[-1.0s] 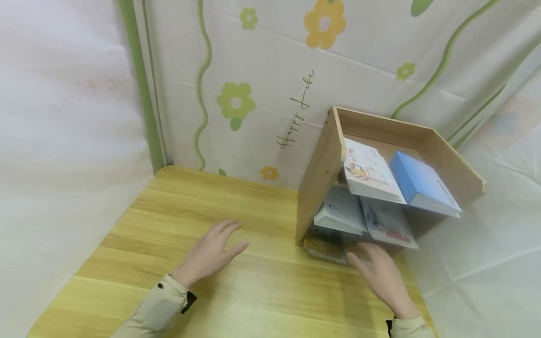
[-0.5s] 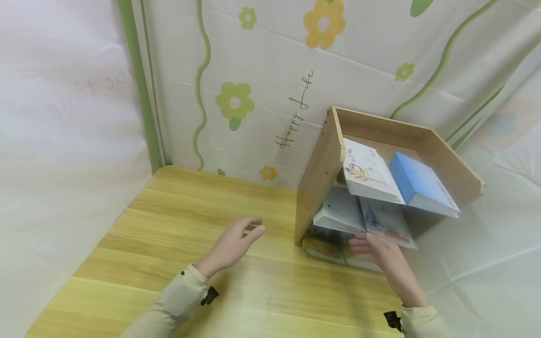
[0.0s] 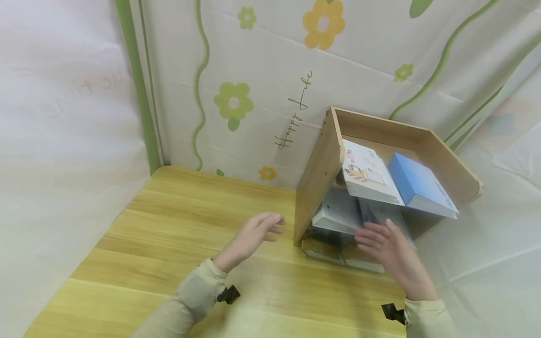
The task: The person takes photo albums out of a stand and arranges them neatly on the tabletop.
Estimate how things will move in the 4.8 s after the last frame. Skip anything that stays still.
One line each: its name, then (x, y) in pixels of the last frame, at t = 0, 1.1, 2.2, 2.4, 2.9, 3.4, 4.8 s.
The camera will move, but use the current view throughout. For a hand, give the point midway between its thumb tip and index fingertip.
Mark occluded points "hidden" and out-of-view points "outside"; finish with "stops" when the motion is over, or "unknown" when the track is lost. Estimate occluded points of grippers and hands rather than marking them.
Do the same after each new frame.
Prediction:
left hand: (282, 218) (324, 204) (346, 194) (351, 194) (354, 189) (357, 183) (354, 183)
right hand: (378, 225) (396, 212) (392, 204) (394, 204) (396, 200) (396, 198) (393, 197)

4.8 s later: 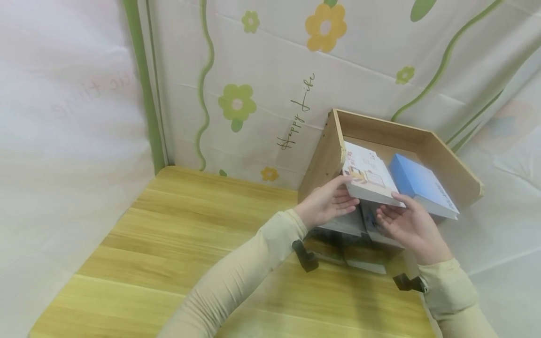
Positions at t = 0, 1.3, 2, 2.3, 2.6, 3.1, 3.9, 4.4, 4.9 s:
white illustrated photo album: (369, 173) (370, 182) (370, 190) (369, 193) (368, 196) (366, 198) (365, 201) (365, 207) (364, 212)
left hand: (355, 183) (350, 195) (349, 206) (348, 213) (347, 219) (343, 224) (338, 229) (339, 237) (337, 244)
right hand: (393, 198) (393, 210) (392, 217) (390, 223) (388, 227) (381, 231) (379, 239) (378, 243) (375, 246)

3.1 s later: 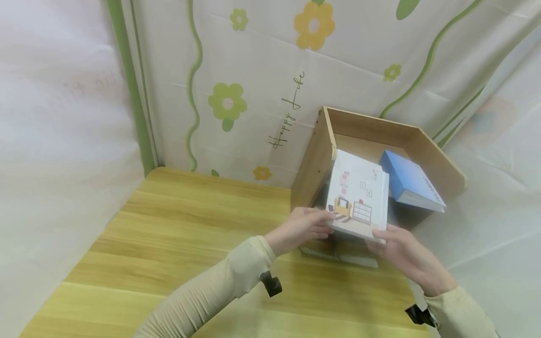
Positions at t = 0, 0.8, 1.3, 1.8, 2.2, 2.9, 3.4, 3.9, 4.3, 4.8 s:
white illustrated photo album: (358, 194) (357, 197) (357, 203) (356, 208) (349, 213) (327, 219) (310, 223) (289, 227) (277, 230) (272, 229)
left hand: (336, 220) (332, 225) (332, 233) (331, 240) (322, 244) (298, 251) (280, 255) (262, 257) (249, 258) (245, 257)
right hand: (373, 226) (371, 233) (370, 237) (367, 241) (362, 242) (340, 251) (322, 256) (302, 259) (290, 261) (285, 259)

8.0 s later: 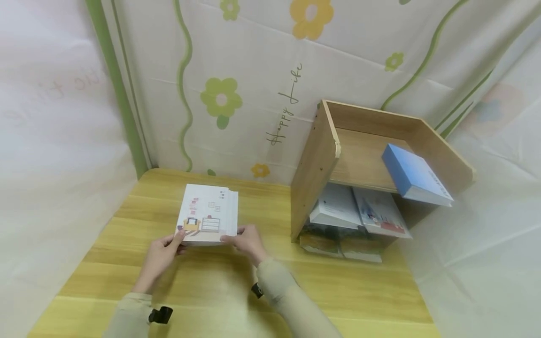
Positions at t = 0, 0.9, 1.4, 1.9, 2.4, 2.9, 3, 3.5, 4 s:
white illustrated photo album: (208, 214) (195, 216) (184, 217) (181, 213) (177, 212) (174, 211) stops
left hand: (182, 236) (168, 231) (152, 226) (154, 229) (148, 226) (143, 227) stops
right hand: (222, 242) (208, 239) (195, 240) (195, 236) (196, 230) (189, 230) (187, 230) (184, 231) (189, 231)

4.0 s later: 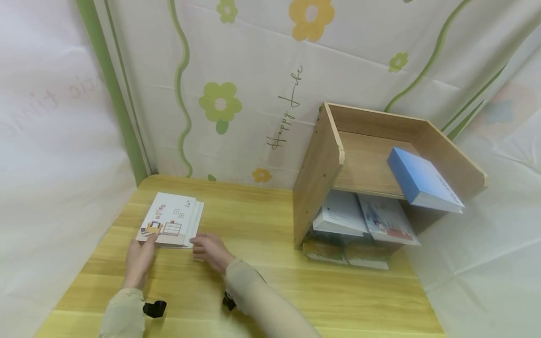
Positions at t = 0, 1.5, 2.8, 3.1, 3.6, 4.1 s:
left hand: (142, 234) (223, 244) (293, 245) (324, 239) (353, 220) (376, 211)
right hand: (189, 240) (261, 252) (347, 252) (373, 247) (407, 237) (440, 217)

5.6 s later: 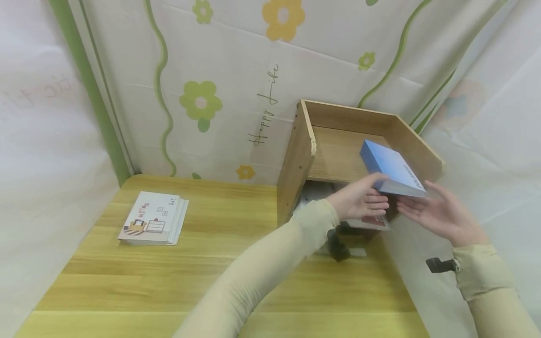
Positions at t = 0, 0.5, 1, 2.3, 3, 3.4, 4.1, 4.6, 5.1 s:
blue Polaroid photo album: (392, 169) (392, 169) (391, 169) (392, 171) (394, 177) (392, 180) (390, 187) (387, 193) (383, 197)
left hand: (388, 188) (389, 184) (389, 185) (388, 183) (388, 193) (386, 199) (378, 207) (373, 215) (368, 221)
right hand: (421, 189) (420, 189) (420, 189) (422, 190) (421, 198) (420, 202) (414, 211) (408, 218) (404, 224)

